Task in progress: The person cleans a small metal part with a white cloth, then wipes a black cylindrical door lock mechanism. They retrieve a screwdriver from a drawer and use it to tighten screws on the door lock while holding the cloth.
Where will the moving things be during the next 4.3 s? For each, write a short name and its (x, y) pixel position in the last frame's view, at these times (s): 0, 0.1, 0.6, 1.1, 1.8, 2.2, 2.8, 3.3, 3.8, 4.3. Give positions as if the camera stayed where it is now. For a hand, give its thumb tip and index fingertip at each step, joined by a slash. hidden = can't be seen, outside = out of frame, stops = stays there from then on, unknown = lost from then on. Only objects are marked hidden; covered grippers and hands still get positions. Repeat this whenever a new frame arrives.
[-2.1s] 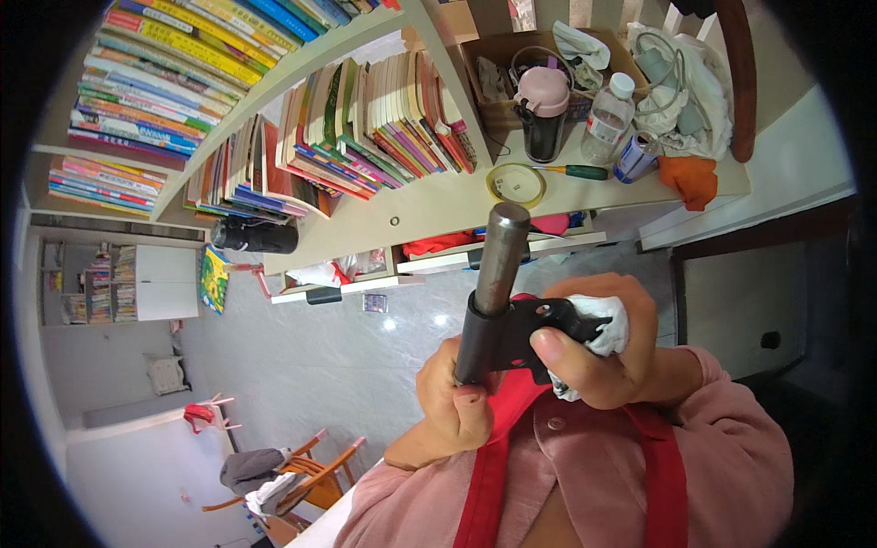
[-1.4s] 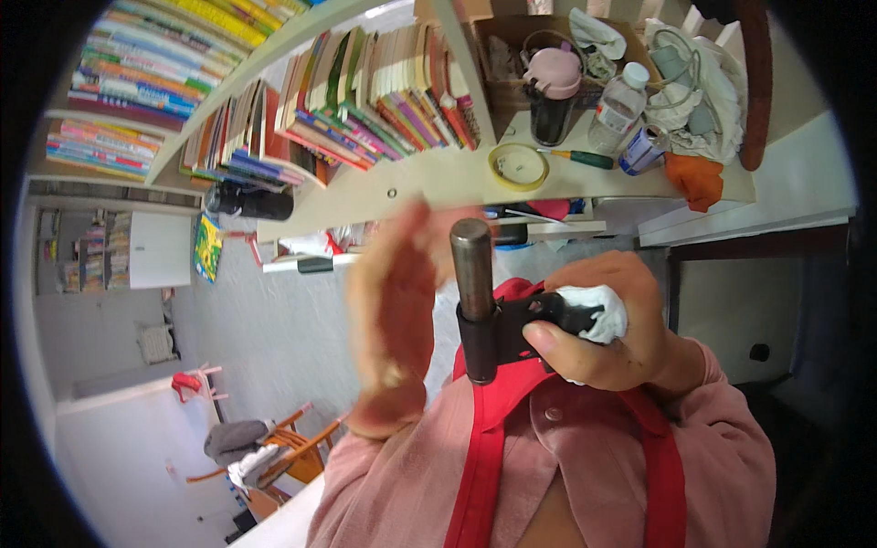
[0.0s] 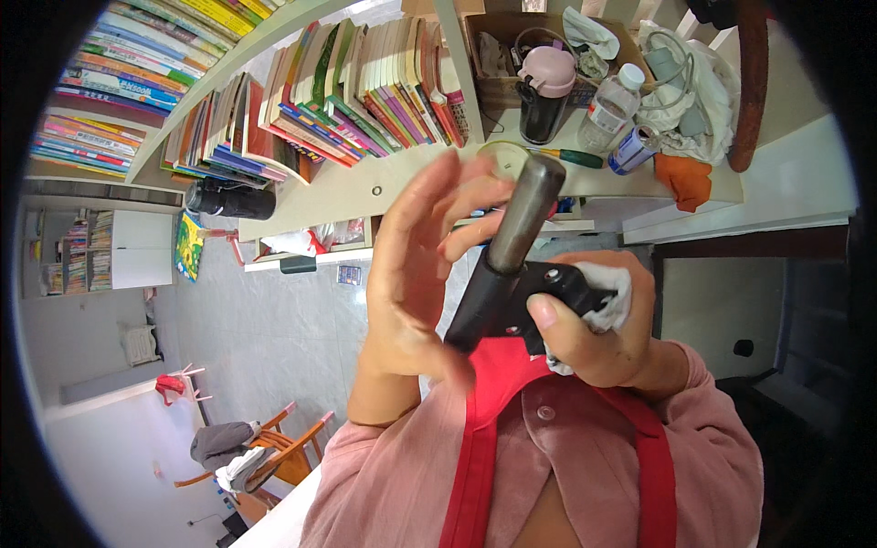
black hinge with steel pin: (507, 281) (507, 271) (514, 290) (452, 370) (491, 394) (506, 371) (447, 270) (367, 236) (373, 310) (437, 324)
stained white cloth: (603, 299) (608, 300) (612, 340) (541, 338) (542, 337) (530, 323) (525, 319) (451, 320) (398, 230) (389, 295)
left hand: (463, 303)/(444, 157) (466, 371)/(468, 203) (499, 314)/(482, 266) (487, 295)/(486, 274) (473, 321)/(469, 281) (463, 332)/(454, 288) (386, 339)/(399, 222) (328, 251)/(387, 219) (301, 327)/(334, 253) (393, 290)/(403, 239)
right hand: (529, 311)/(545, 280) (529, 303)/(548, 278) (533, 316)/(550, 277) (498, 382)/(513, 333) (530, 368)/(503, 346) (517, 362)/(493, 325) (442, 318)/(457, 279) (423, 361)/(413, 251) (430, 264)/(421, 198) (432, 314)/(380, 283)

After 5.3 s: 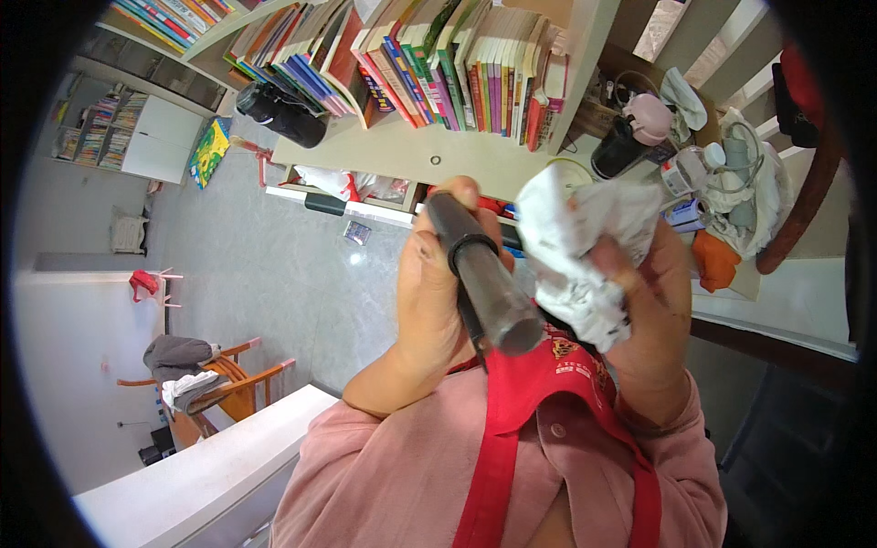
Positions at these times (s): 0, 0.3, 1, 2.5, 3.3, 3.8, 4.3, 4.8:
black hinge with steel pin: (477, 267) (458, 270) (509, 246) (493, 277) (446, 354) (467, 353) (486, 363) (494, 362)
stained white cloth: (578, 251) (583, 279) (617, 317) (550, 366) (577, 368) (575, 360) (579, 354) (588, 338)
left hand: (389, 236)/(464, 195) (416, 215)/(510, 205) (443, 224)/(476, 194) (421, 287)/(428, 208) (348, 303)/(473, 255) (350, 320)/(464, 238) (393, 351)/(466, 241) (422, 367)/(455, 242)
right hand: (587, 253)/(563, 199) (607, 275)/(573, 236) (592, 327)/(578, 314) (569, 343)/(563, 301) (592, 342)/(582, 301) (588, 334)/(577, 295) (588, 332)/(575, 292) (575, 336)/(569, 301)

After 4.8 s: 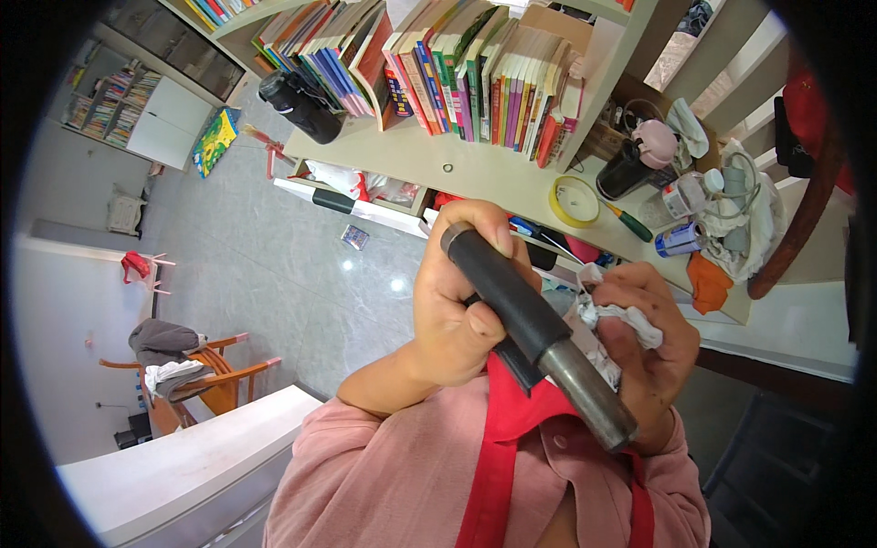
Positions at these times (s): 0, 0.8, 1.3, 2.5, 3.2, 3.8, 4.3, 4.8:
black hinge with steel pin: (534, 336) (509, 341) (332, 365) (110, 236) (159, 86) (193, 35) (222, 1) outside
stained white cloth: (608, 326) (552, 245) (342, 316) (115, 224) (165, 80) (197, 31) outside outside
left hand: (480, 328)/(494, 229) (479, 307)/(515, 281) (321, 358)/(330, 323) (107, 237)/(111, 229) (158, 86)/(161, 81) (190, 37)/(193, 33) (220, 3)/outside outside
right hand: (597, 324)/(593, 291) (558, 229)/(568, 214) (399, 339)/(367, 314) (161, 156)/(167, 163) (206, 61)/(206, 65) (237, 2)/(238, 3) outside outside

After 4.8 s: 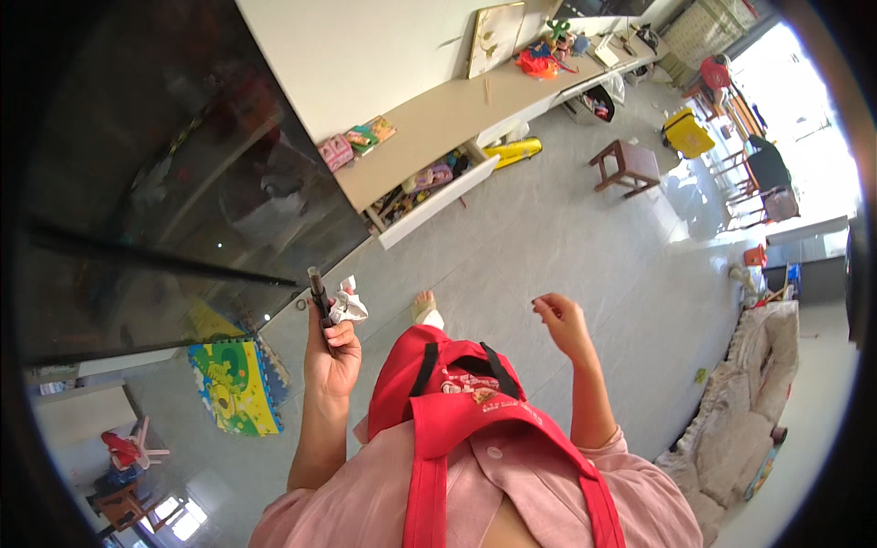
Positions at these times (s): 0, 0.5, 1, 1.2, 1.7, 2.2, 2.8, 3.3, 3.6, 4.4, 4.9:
black hinge with steel pin: (321, 301) (406, 190) (471, 216) (473, 231) (472, 228) (468, 226) (469, 230) (465, 223) (448, 214) (537, 61) (574, 6)
stained white cloth: (348, 301) (423, 183) (480, 210) (482, 225) (477, 222) (474, 220) (473, 224) (470, 217) (454, 209) (514, 50) outside
white-fronted drawer: (433, 195) (433, 195) (433, 195) (437, 196) (435, 171) (509, 121) stops
spool of black thread: hidden hidden hidden hidden (419, 180) (419, 180) (420, 189) (428, 182) (443, 177) (573, 91) (603, 13)
long thin metal needle: hidden hidden hidden hidden hidden hidden hidden hidden (453, 176) (583, 131) (600, 45)
left hand: (309, 307)/(327, 303) (395, 191)/(413, 179) (463, 223)/(471, 209) (465, 237)/(472, 225) (462, 233)/(469, 225) (459, 232)/(465, 222) (458, 237)/(465, 227) (454, 230)/(460, 219) (437, 219)/(444, 209) (513, 51)/(510, 55) outside/(529, 1)
right hand: (540, 305)/(538, 306) (528, 184)/(529, 188) (467, 191)/(458, 181) (462, 199)/(452, 190) (473, 207)/(469, 207) (448, 184)/(444, 179) (433, 187)/(433, 184) (439, 179)/(441, 177) (456, 174)/(458, 175) (589, 129)/(581, 129) (608, 49)/(609, 41)

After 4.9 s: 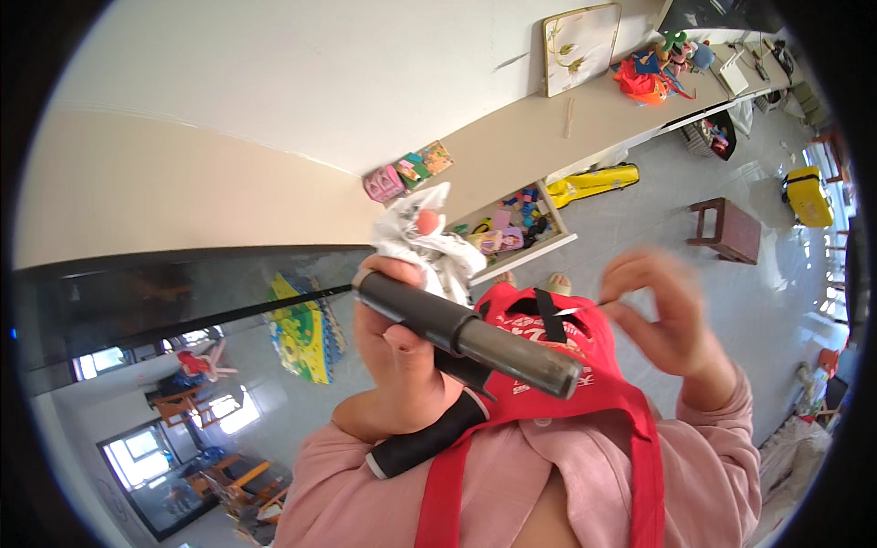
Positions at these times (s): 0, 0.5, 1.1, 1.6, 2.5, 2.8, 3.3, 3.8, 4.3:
black hinge with steel pin: (455, 334) (421, 376) (489, 414) (497, 416) (519, 427) (523, 426) (524, 424) (516, 418) (405, 303)
stained white cloth: (429, 247) (406, 264) (446, 301) (439, 319) (472, 338) (477, 338) (472, 335) (459, 332) (476, 282)
spool of black thread: (426, 437) (386, 452) (432, 474) (451, 475) (472, 484) (474, 486) (474, 482) (470, 478) (449, 470)
long thin metal needle: (581, 308) (511, 424) (578, 424) (588, 456) (578, 466) (590, 458) (596, 439) (644, 440) (623, 410)
left hand: (387, 342)/(414, 261) (334, 380)/(391, 269) (445, 457)/(413, 313) (478, 471)/(392, 340) (493, 489)/(424, 339) (498, 486)/(431, 341) (476, 485)/(447, 344) (442, 476)/(440, 336) (373, 303)/(442, 264)
right hand: (601, 311)/(606, 303) (548, 463)/(588, 449) (608, 440)/(632, 413) (608, 477)/(623, 446) (579, 485)/(613, 465) (617, 472)/(632, 441) (623, 462)/(635, 427) (669, 463)/(656, 435) (629, 425)/(618, 393)

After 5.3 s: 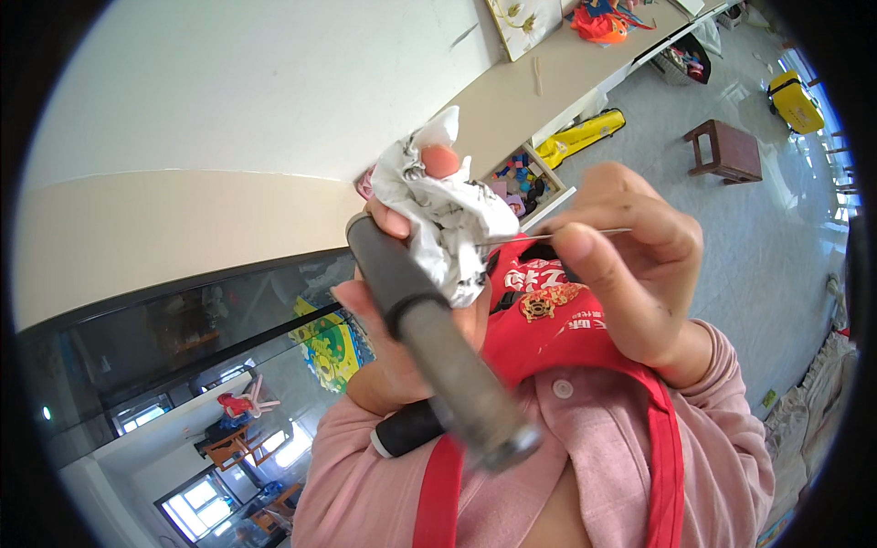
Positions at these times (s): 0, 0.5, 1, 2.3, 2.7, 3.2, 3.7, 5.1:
black hinge with steel pin: (422, 322) (480, 301) (491, 300) (498, 287) (501, 284) (501, 280) (509, 267) (476, 231)
stained white cloth: (441, 208) (419, 201) (415, 203) (414, 184) (420, 176) (424, 177) (435, 164) (496, 156)
spool of black thread: (411, 429) (436, 411) (445, 403) (447, 384) (453, 378) (451, 370) (452, 355) (444, 403)
long thin metal needle: (548, 237) (564, 364) (557, 342) (594, 298) (594, 300) (591, 292) (624, 255) (667, 242)
left hand: (352, 269)/(412, 202) (403, 332)/(388, 225) (420, 341)/(390, 230) (439, 332)/(386, 225) (448, 330)/(388, 222) (456, 315)/(391, 220) (475, 299)/(392, 207) (365, 184)/(462, 159)
right hand: (576, 242)/(562, 240) (586, 373)/(609, 377) (591, 361)/(609, 368) (642, 350)/(661, 299) (640, 345)/(652, 283) (645, 334)/(650, 275) (626, 285)/(617, 249) (597, 231)/(595, 191)

